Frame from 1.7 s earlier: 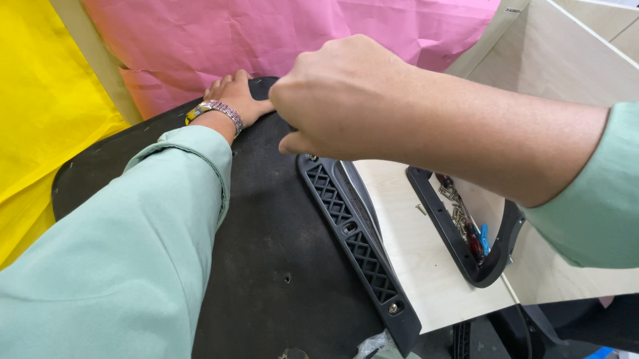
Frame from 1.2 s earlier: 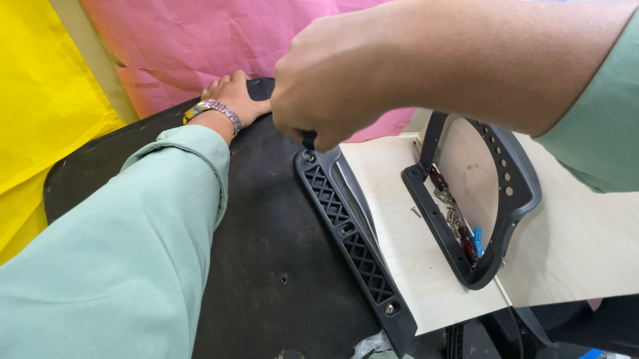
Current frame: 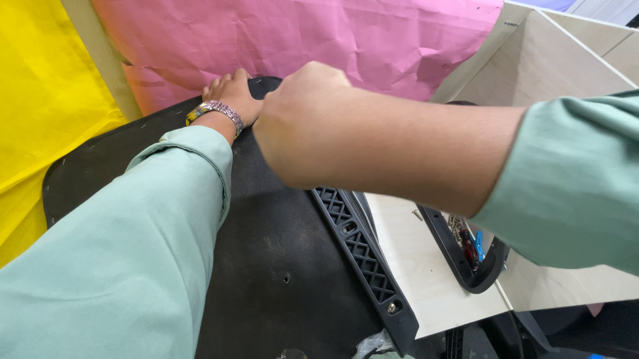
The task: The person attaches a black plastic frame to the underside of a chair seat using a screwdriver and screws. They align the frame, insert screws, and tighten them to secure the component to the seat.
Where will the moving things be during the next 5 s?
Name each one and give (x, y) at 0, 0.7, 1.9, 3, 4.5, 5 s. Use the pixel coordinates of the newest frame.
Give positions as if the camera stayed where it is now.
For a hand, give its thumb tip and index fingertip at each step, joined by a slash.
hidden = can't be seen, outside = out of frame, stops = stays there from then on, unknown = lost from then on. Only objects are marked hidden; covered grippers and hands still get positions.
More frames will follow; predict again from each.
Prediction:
black-handled screwdriver: hidden hidden (373, 198) (396, 213) (435, 186) (404, 192)
black chair seat: (250, 249) (248, 248) (247, 240) (261, 241) (272, 269) (274, 280)
black plastic armrest frame: (350, 229) (350, 229) (337, 220) (346, 230) (319, 176) (298, 178)
left hand: (277, 100)/(243, 75) (281, 99)/(240, 74) (280, 110)/(245, 82) (339, 242)/(350, 211) (366, 180)/(342, 165) (346, 171)/(312, 165)
right hand: (313, 164)/(307, 146) (313, 148)/(332, 145) (356, 222)/(361, 226) (375, 248)/(385, 246) (421, 185)/(414, 188) (425, 210)/(423, 192)

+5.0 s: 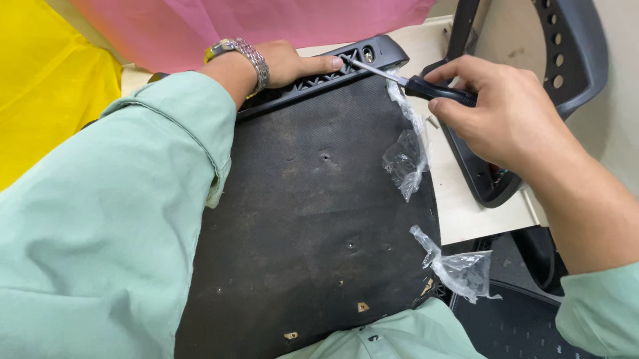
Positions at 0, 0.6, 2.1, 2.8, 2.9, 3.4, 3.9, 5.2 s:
black-handled screwdriver: (411, 85) (436, 72) (423, 57) (420, 55) (417, 58) (411, 39) (412, 42) (424, 43)
black chair seat: (275, 204) (275, 206) (279, 200) (280, 199) (280, 198) (282, 197) (282, 188) (277, 183)
black plastic armrest frame: (285, 88) (266, 76) (280, 77) (280, 74) (280, 74) (280, 74) (285, 69) (276, 58)
left hand: (338, 68)/(300, 68) (358, 92)/(327, 64) (368, 68)/(332, 67) (368, 65)/(334, 66) (368, 65)/(333, 66) (368, 66)/(333, 65) (369, 61)/(334, 62) (371, 58)/(331, 50)
right hand: (439, 105)/(438, 82) (459, 89)/(458, 60) (446, 71)/(442, 43) (442, 70)/(439, 44) (440, 72)/(436, 45) (425, 14)/(437, 15) (437, 56)/(441, 40) (449, 50)/(462, 18)

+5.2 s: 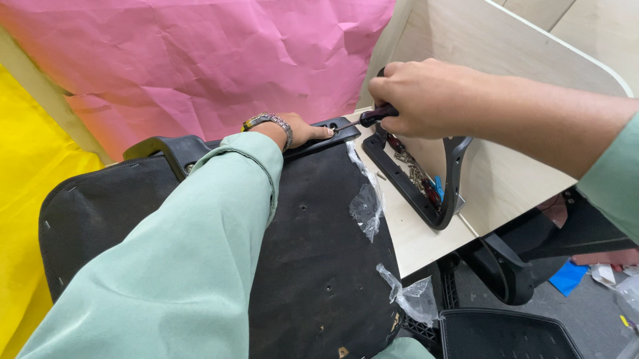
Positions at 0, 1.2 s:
right hand: (384, 120)/(387, 102) (374, 143)/(392, 143)

